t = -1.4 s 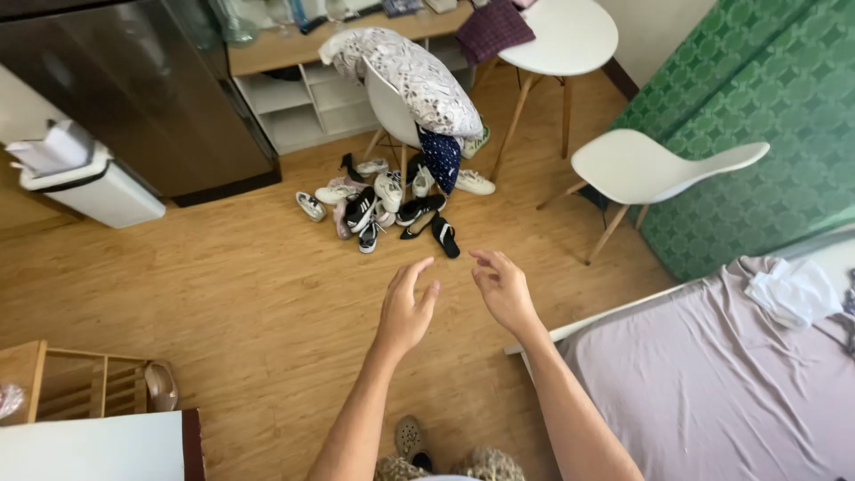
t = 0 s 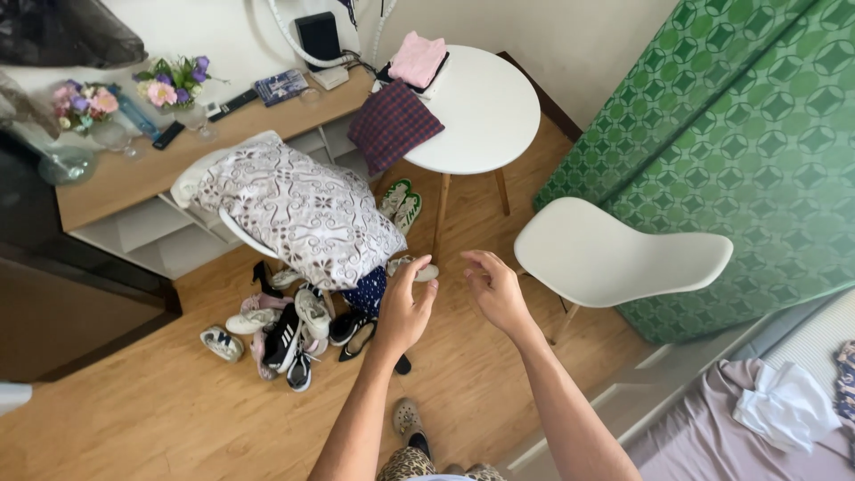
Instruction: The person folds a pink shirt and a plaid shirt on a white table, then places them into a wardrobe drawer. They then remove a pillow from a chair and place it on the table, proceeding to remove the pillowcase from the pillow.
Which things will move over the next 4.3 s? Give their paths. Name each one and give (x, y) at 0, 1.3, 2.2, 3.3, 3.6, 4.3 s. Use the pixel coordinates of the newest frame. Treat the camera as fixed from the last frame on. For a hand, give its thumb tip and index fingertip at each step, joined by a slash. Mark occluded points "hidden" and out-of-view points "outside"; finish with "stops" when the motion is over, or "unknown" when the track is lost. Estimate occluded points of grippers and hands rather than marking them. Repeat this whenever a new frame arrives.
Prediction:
stack of folded clothes with pink shirt on top: (418, 61) (418, 61) (418, 61) (420, 75) (430, 71) (435, 53)
left hand: (436, 281)/(430, 257) (472, 44)/(464, 32) outside (415, 25)/(385, 31) (424, 19)/(403, 35) outside/(413, 9)
right hand: (471, 274)/(464, 254) (487, 51)/(481, 42) (435, 3)/outside (431, 26)/(436, 45) (440, 22)/(437, 32) outside

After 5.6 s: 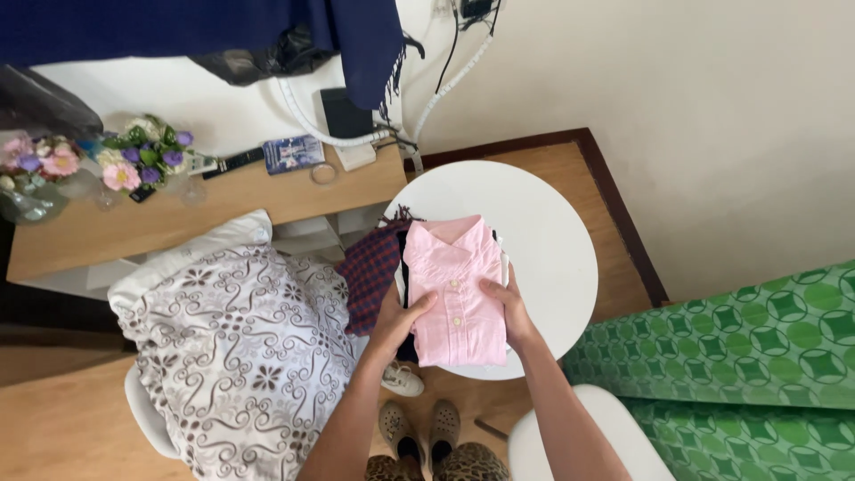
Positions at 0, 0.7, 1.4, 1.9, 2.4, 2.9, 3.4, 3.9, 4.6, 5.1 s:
stack of folded clothes with pink shirt on top: (454, 291) (426, 319) (245, 470) outside outside outside outside outside hidden hidden
left hand: (435, 295)/(416, 270) (408, 330)/(380, 302) outside/(199, 464) outside outside outside outside outside unknown
right hand: (483, 282)/(492, 253) (454, 303)/(459, 268) (258, 456)/(267, 390) outside outside outside outside outside unknown

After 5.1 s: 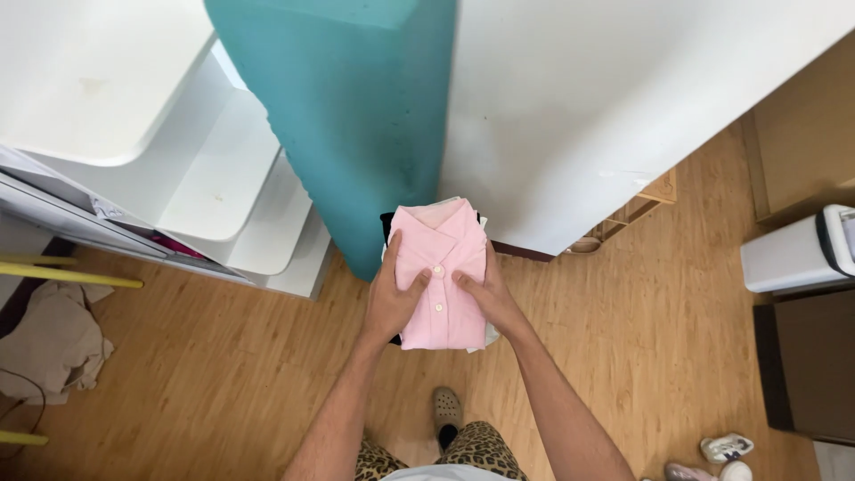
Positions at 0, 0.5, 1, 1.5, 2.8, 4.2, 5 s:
stack of folded clothes with pink shirt on top: (438, 275) (358, 249) (311, 241) (230, 256) (97, 227) (260, 183) (291, 175)
left hand: (430, 271)/(397, 230) (317, 234)/(299, 192) (258, 224)/(240, 185) (160, 242)/(138, 206) outside (220, 156)/(218, 133) (265, 135)/(269, 133)
right hand: (456, 273)/(474, 230) (346, 237)/(381, 207) (287, 227)/(329, 197) (190, 245)/(234, 209) (29, 212)/(89, 185) (241, 164)/(270, 156) (295, 151)/(305, 150)

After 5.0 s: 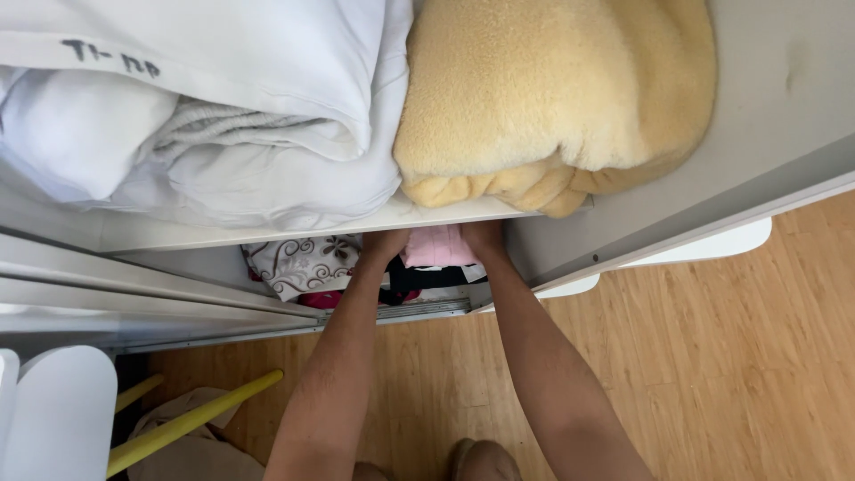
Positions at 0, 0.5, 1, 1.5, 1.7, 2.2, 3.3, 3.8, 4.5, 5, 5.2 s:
stack of folded clothes with pink shirt on top: (436, 249) (433, 276) (437, 262) (437, 280) (449, 296) (449, 296) hidden hidden hidden hidden hidden
left hand: (413, 207)/(407, 201) (440, 296)/(420, 243) (441, 271)/(420, 228) (438, 323)/(405, 264) (423, 361)/(396, 312) (409, 467)/(380, 411) outside outside outside outside unknown
right hand: (459, 208)/(467, 198) (446, 251)/(454, 237) (446, 229)/(457, 215) (446, 289)/(460, 253) (450, 350)/(449, 322) (481, 456)/(463, 418) outside outside outside outside unknown

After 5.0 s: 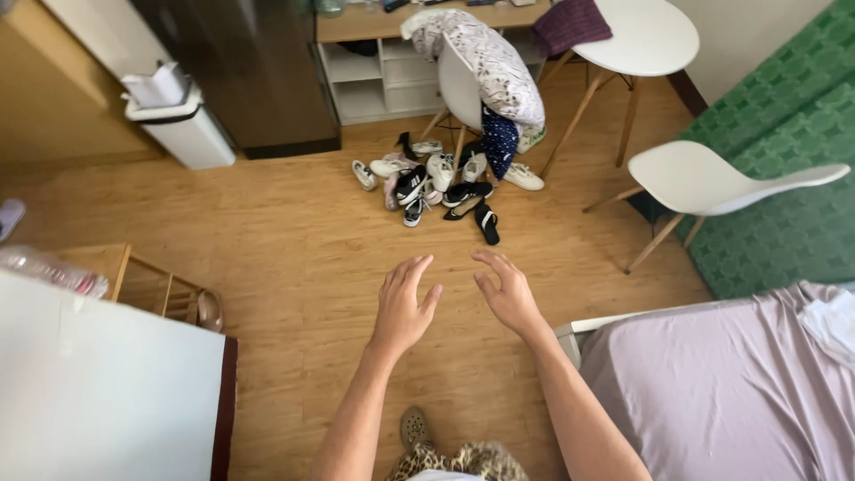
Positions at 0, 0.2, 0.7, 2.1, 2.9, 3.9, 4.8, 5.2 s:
folded red and navy plaid cloth: (572, 24) (572, 24) (572, 24) (572, 24) (572, 24) (580, 24) (546, 30) (501, 39)
left hand: (439, 282)/(427, 250) (452, 246)/(446, 215) (542, 162)/(539, 135) outside outside outside outside/(535, 5) outside
right hand: (476, 275)/(475, 254) (488, 242)/(488, 222) (567, 164)/(567, 148) outside (592, 18)/(598, 21) outside outside outside

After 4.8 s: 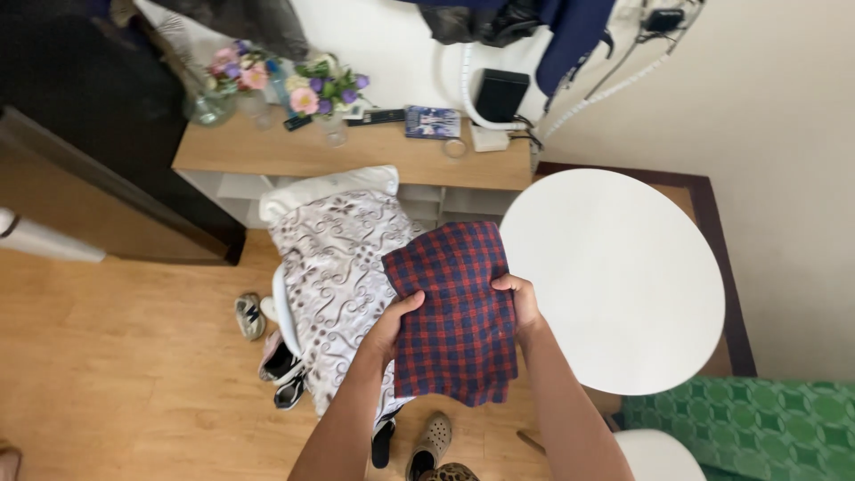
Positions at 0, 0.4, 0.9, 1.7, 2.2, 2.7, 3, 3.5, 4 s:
folded red and navy plaid cloth: (452, 313) (352, 342) (178, 472) outside outside outside outside outside outside
left hand: (424, 293)/(426, 292) (273, 344)/(296, 323) outside/(70, 480) outside outside outside outside outside outside
right hand: (493, 283)/(483, 279) (370, 306)/(359, 291) (148, 434)/(142, 434) outside outside outside outside outside outside

